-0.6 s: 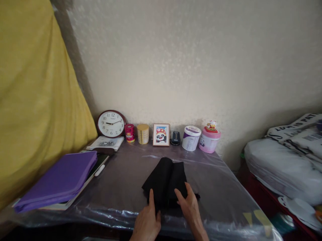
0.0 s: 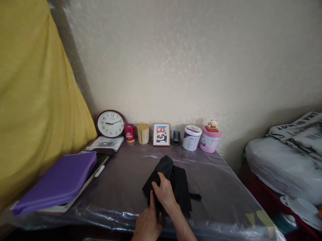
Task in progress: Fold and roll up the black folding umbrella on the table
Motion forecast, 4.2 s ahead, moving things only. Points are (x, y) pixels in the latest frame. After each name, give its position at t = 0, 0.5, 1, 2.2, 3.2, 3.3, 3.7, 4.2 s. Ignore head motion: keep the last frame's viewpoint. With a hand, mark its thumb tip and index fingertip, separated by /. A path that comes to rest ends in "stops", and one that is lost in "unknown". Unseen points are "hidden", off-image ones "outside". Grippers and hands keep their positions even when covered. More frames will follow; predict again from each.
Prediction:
left hand: (157, 212)/(151, 191) (157, 217)/(156, 198) (158, 209)/(158, 205) (157, 207)/(150, 191) (157, 206)/(150, 191) (157, 206)/(150, 191) (157, 206)/(150, 191) (155, 209)/(150, 193)
right hand: (156, 182)/(155, 173) (154, 184)/(154, 177) (150, 191)/(145, 191) (179, 163)/(180, 160) (177, 185)/(178, 176) (174, 182)/(175, 173) (156, 180)/(157, 170) (148, 185)/(148, 179)

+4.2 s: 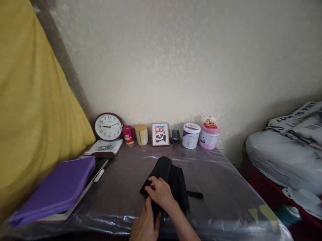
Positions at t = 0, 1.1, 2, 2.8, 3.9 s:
left hand: (156, 211)/(151, 195) (155, 209)/(149, 191) (154, 203)/(148, 189) (156, 207)/(149, 191) (153, 214)/(156, 190)
right hand: (149, 187)/(148, 181) (158, 166)/(154, 168) (183, 171)/(181, 174) (168, 161)/(168, 159) (153, 170)/(150, 168)

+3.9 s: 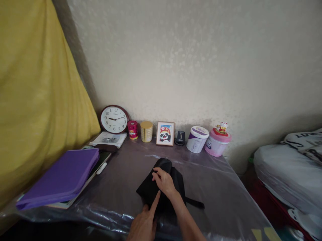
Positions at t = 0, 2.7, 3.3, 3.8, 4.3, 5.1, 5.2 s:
black folding umbrella: (162, 186) (174, 188) (171, 189) (171, 190) (170, 190) stops
left hand: (151, 218)/(157, 194) (156, 212)/(156, 207) (158, 210)/(156, 200) (159, 212)/(149, 191) (157, 211)/(151, 192) (153, 220)/(159, 194) (153, 221)/(162, 195)

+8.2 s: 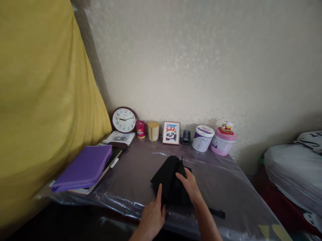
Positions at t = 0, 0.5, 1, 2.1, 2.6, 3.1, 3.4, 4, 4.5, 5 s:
left hand: (162, 206)/(159, 185) (162, 206)/(158, 185) (161, 212)/(167, 187) (161, 210)/(159, 185) (161, 208)/(158, 185) (161, 206)/(158, 185) (162, 205)/(158, 184) (161, 205)/(158, 185) (159, 209)/(161, 185) (159, 208)/(163, 185)
right hand: (178, 173)/(177, 169) (163, 171)/(166, 164) (162, 170)/(163, 165) (172, 157)/(169, 155) (185, 163)/(185, 160) (188, 177)/(188, 177) (182, 176)/(181, 174) (164, 168)/(167, 161) (162, 170)/(166, 163) (158, 177)/(155, 175)

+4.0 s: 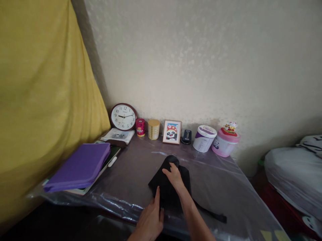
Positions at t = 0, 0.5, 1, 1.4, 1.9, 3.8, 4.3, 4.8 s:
black folding umbrella: (170, 183) (169, 183) (170, 182) (169, 182) (169, 185) (199, 191) (177, 183) (177, 185)
left hand: (161, 209)/(158, 187) (159, 213)/(161, 188) (159, 212)/(164, 187) (159, 211)/(160, 185) (160, 211)/(158, 185) (171, 218)/(173, 191) (163, 203)/(154, 187) (166, 207)/(157, 188)
right hand: (164, 169)/(167, 162) (162, 171)/(166, 163) (159, 179)/(155, 176) (166, 176)/(162, 173) (174, 160)/(173, 156) unknown

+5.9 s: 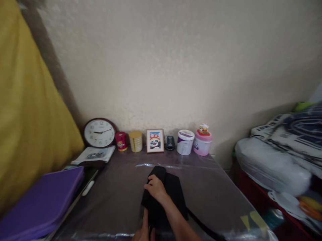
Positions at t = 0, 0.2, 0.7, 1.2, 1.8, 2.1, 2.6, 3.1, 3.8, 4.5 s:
left hand: (149, 229)/(144, 210) (149, 231)/(140, 207) (150, 233)/(148, 206) (148, 233)/(145, 206) stops
right hand: (146, 187)/(146, 181) (145, 188)/(146, 181) (144, 193)/(140, 191) (152, 180)/(148, 180) (167, 172)/(165, 168) (181, 181)/(179, 181) (174, 192)/(175, 187) (155, 183)/(154, 178) (142, 190)/(144, 183) (150, 203)/(144, 201)

